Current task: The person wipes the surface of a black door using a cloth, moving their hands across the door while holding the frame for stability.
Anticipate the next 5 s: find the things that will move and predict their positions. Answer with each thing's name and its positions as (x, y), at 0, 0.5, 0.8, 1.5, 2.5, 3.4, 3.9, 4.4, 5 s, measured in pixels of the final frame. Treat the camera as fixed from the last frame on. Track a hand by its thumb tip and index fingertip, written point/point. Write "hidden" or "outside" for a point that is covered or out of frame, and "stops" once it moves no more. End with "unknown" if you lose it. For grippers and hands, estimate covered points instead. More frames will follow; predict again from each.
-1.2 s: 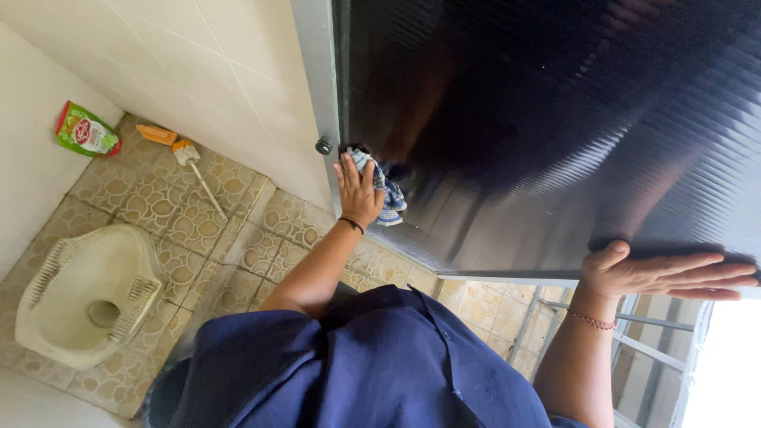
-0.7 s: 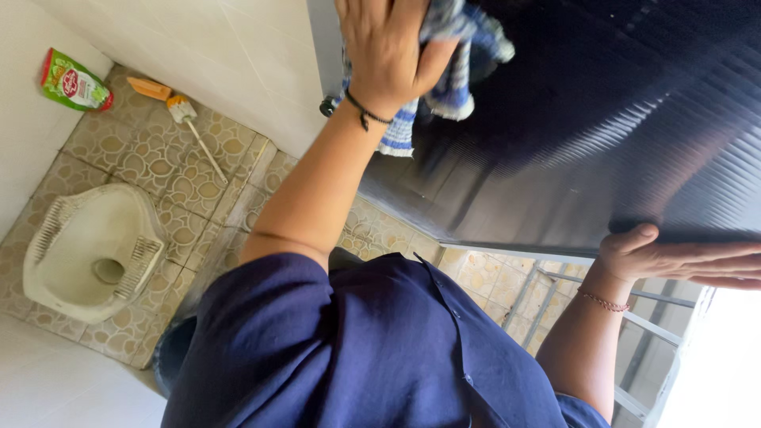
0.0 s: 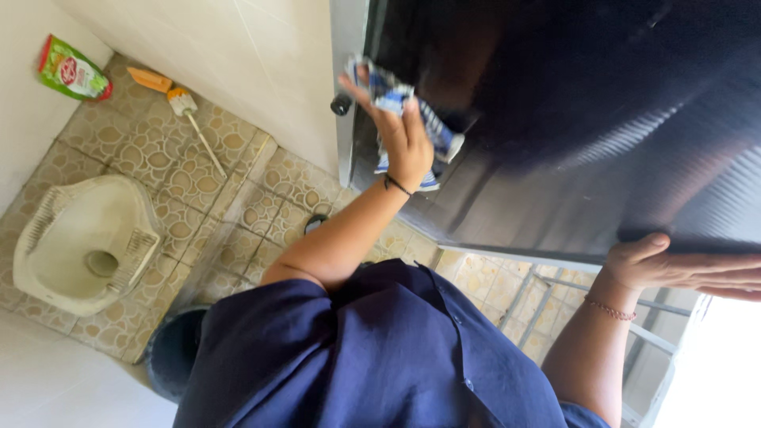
blue and white striped cloth: (407, 121) (405, 67) (382, 121) (399, 91) (518, 221) (524, 194) (593, 220) outside (749, 302)
left hand: (411, 103)/(388, 73) (409, 43)/outside (371, 96)/(325, 62) (411, 92)/(367, 47) (509, 223)/(541, 201) (436, 94)/(441, 41) (440, 104)/(443, 58) (427, 80)/(417, 31) (402, 72)/(374, 25)
right hand: (667, 236)/(759, 259) (668, 245)/outside (667, 242)/outside (663, 238)/outside (650, 265)/(747, 274) (506, 178)/(551, 208) (540, 187)/(594, 188) outside (721, 287)/outside

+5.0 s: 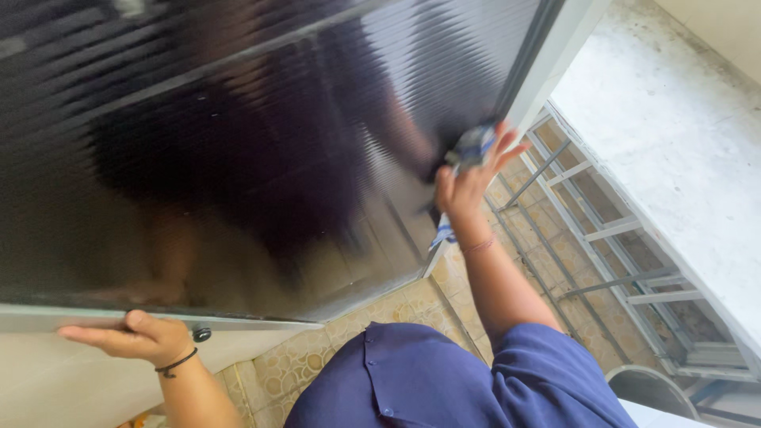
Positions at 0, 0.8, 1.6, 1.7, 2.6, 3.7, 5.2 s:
blue and white striped cloth: (466, 160) (252, 273) (402, 235) (404, 233) (417, 213) (418, 229) outside
left hand: (129, 316)/(67, 329) (176, 320)/(88, 338) (187, 325)/(107, 345) (188, 324)/(109, 344) (191, 322)/(115, 340) (195, 316)/(113, 339) outside
right hand: (446, 170)/(487, 127) (237, 269)/(220, 263) (471, 116)/(504, 86) unknown

